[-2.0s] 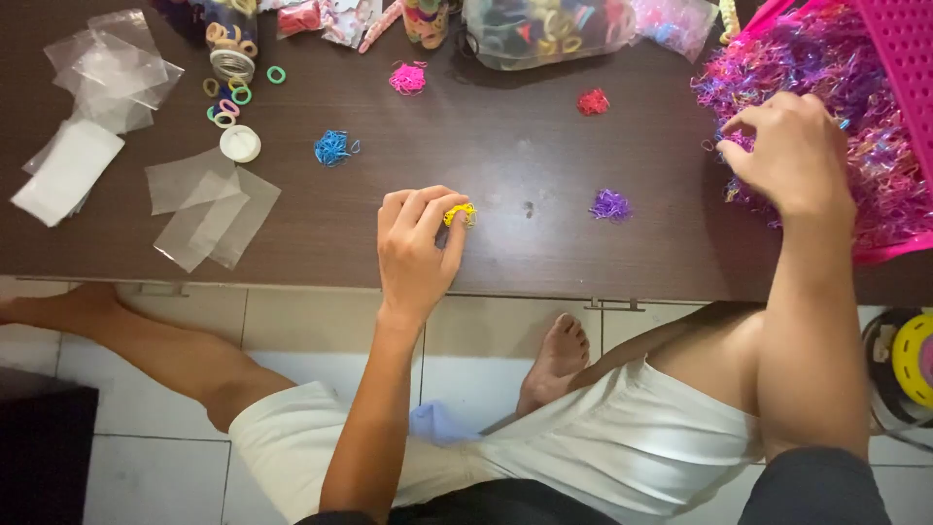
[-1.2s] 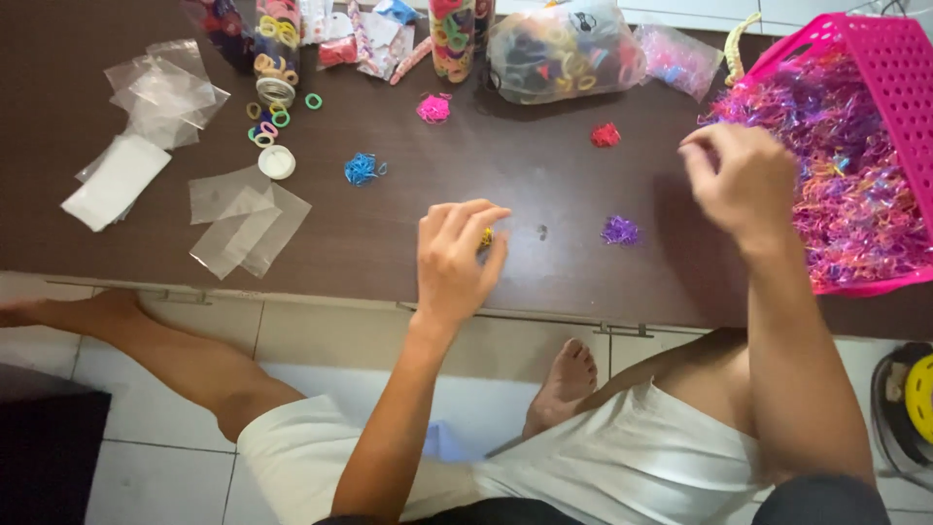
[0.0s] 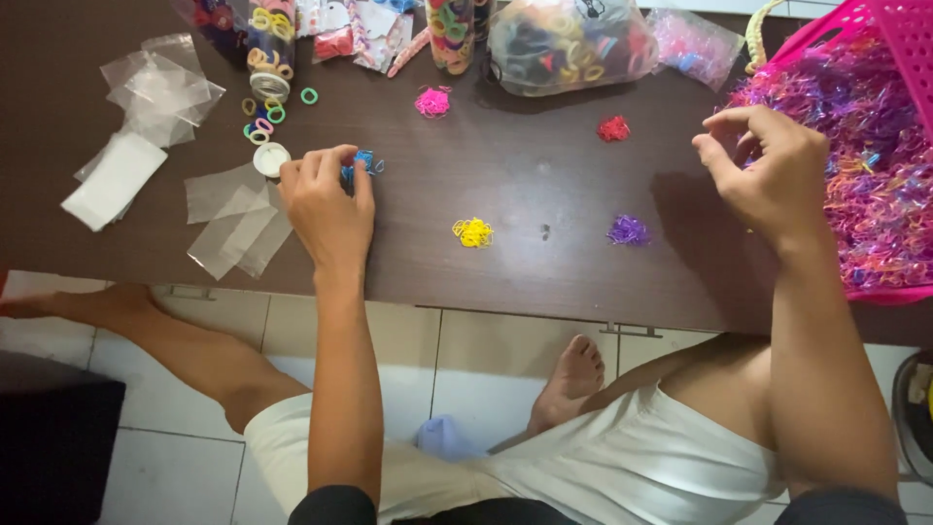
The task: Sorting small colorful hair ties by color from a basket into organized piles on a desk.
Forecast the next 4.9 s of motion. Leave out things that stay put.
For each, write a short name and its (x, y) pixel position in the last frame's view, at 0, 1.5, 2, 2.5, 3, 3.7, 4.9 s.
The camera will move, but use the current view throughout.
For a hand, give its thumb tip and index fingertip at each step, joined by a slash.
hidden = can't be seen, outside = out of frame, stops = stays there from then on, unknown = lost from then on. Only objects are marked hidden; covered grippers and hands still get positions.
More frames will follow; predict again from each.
small pink hair tie: hidden hidden (573, 219) (547, 205) (428, 87) hidden hidden
left hand: (357, 167)/(355, 153) (425, 190)/(430, 176) (536, 222)/(544, 197) (541, 201)/(545, 195) (423, 88)/(414, 80) (452, 109)/(446, 94) (477, 226)/(444, 251)
right hand: (705, 138)/(712, 123) (739, 171)/(735, 169) (589, 222)/(583, 212) (582, 222)/(580, 212) (598, 223)/(596, 206) (602, 223)/(601, 206) (794, 139)/(782, 130)

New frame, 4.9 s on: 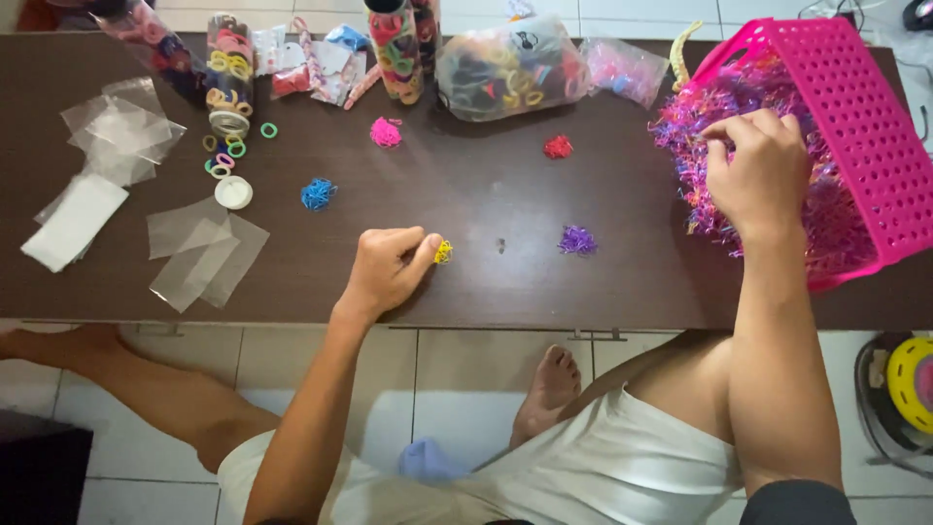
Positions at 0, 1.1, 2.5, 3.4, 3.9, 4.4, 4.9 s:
small red hair tie: hidden hidden hidden (648, 173) (651, 177) (646, 194) (644, 182)
right hand: (722, 143)/(710, 136) (698, 162)/(693, 153) (683, 148)/(684, 153) (663, 181)/(657, 162) (666, 183)/(662, 167) (658, 190)/(657, 178) (661, 191)/(650, 172)

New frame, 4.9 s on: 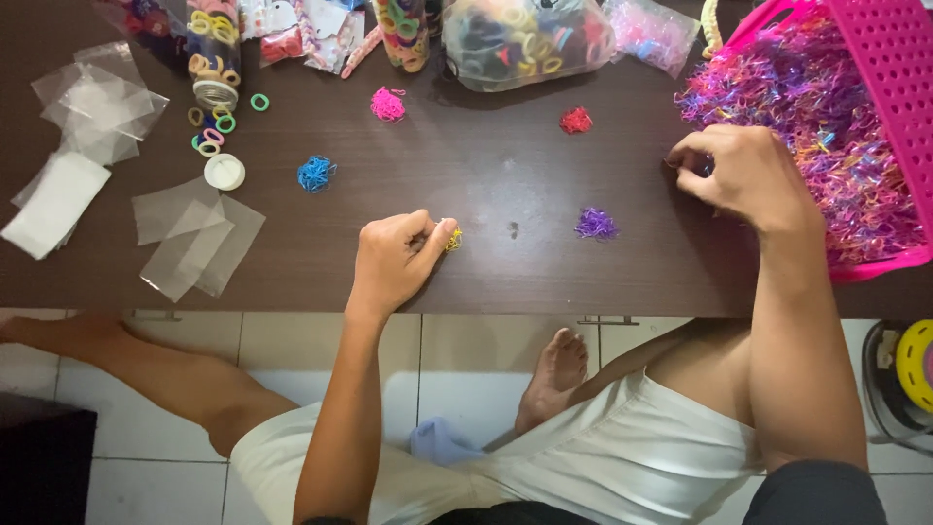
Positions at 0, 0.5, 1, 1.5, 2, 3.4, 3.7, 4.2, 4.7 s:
left hand: (449, 222)/(422, 251) (448, 224)/(422, 250) (439, 222)/(415, 248) (441, 220)/(417, 246) (460, 244)/(457, 217) (474, 243)/(452, 182) (446, 285)/(457, 194) (439, 246)/(454, 227) (433, 244)/(451, 220)
right hand: (688, 174)/(676, 154) (656, 153)/(655, 118) (595, 110)/(589, 87) (558, 142)/(553, 98) (706, 105)/(674, 87) (603, 178)/(601, 179) (573, 198)/(558, 204) (627, 260)/(598, 193) (694, 175)/(681, 137)

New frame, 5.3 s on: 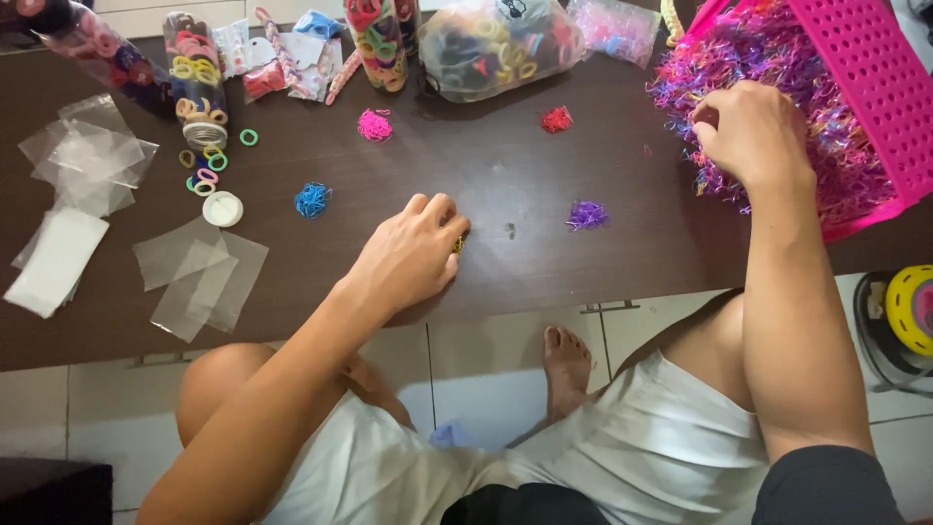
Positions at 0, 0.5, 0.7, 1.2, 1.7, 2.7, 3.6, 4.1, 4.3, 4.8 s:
small yellow hair tie: hidden hidden hidden hidden hidden (504, 259) (450, 243) hidden hidden hidden
small blue hair tie: hidden hidden hidden hidden hidden hidden hidden hidden (631, 145) (502, 230)
left hand: (448, 251)/(460, 229) (446, 254)/(460, 226) (446, 254)/(460, 226) (447, 253)/(459, 227) (448, 255)/(460, 229) (503, 265)/(495, 255) (443, 238)/(435, 239) (461, 245)/(456, 242) (484, 255)/(482, 247) (495, 232)/(492, 225)
right hand: (709, 124)/(701, 117) (718, 127)/(716, 125) (715, 115)/(711, 111) (699, 103)/(700, 88) (720, 91)/(713, 84) (506, 265)/(509, 238) (721, 116)/(719, 112) (677, 133)/(688, 132) (645, 133)/(649, 131) (513, 230)/(513, 223)

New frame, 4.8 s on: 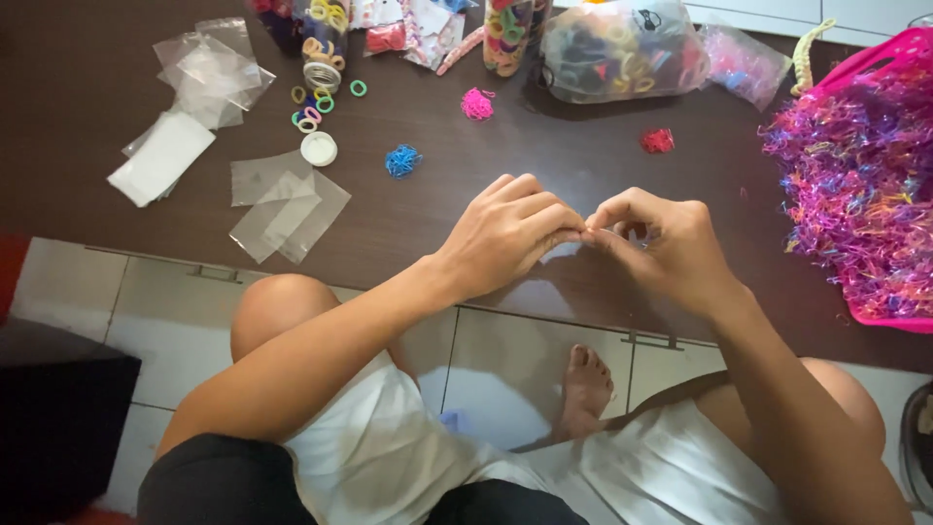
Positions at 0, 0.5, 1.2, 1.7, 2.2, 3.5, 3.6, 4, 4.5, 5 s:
small blue hair tie: (585, 233) (398, 137) hidden hidden hidden hidden hidden hidden hidden hidden
small pink hair tie: hidden hidden hidden hidden hidden (584, 236) (579, 241) (580, 238) (468, 86) hidden
left hand: (582, 233)/(577, 226) (389, 135)/(384, 128) (545, 252)/(549, 190) (519, 258)/(534, 233) (520, 259)/(533, 233) (577, 238)/(579, 230) (570, 237)/(571, 230) (570, 245)/(566, 237) (461, 78)/(453, 79) (480, 117)/(484, 81)
right hand: (592, 236)/(595, 229) (703, 175)/(707, 155) (764, 205)/(761, 183) (797, 172)/(794, 164) (788, 149)/(787, 144) (593, 251)/(592, 237) (595, 250)/(593, 238) (594, 247)/(592, 236) (620, 229)/(622, 210) (773, 153)/(782, 135)

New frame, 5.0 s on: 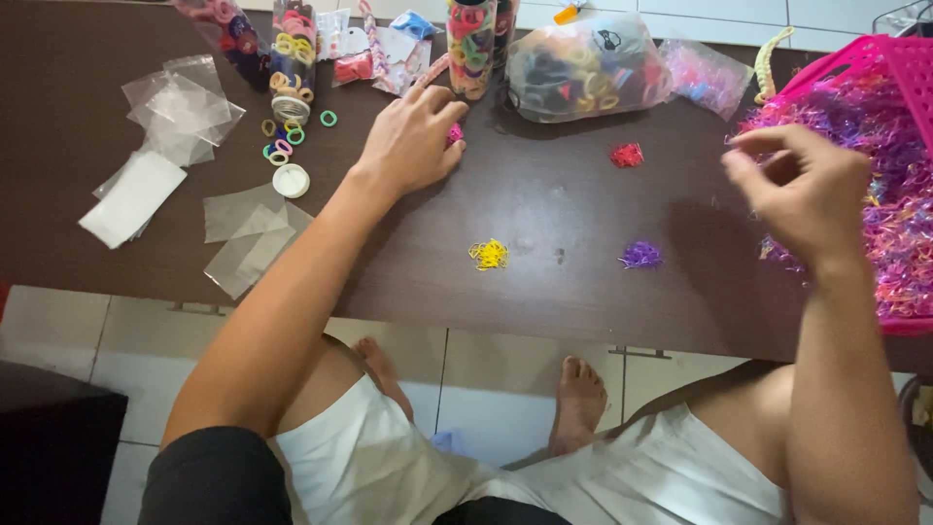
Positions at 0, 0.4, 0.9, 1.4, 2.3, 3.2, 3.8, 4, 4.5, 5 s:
left hand: (458, 138)/(460, 104) (457, 138)/(462, 117) (452, 129)/(461, 116) (519, 236)/(507, 208) (486, 277)/(515, 250) (485, 267)/(512, 255) (484, 268)/(513, 255) (476, 279)/(513, 257) (484, 262)/(517, 256) (484, 269)/(516, 252)
right hand: (738, 158)/(745, 141) (768, 164)/(766, 150) (741, 193)/(738, 181) (668, 189)/(681, 186) (598, 178)/(597, 145) (594, 173)/(596, 159) (631, 173)/(640, 134) (620, 172)/(617, 149) (760, 167)/(754, 151) (754, 175)/(757, 164)

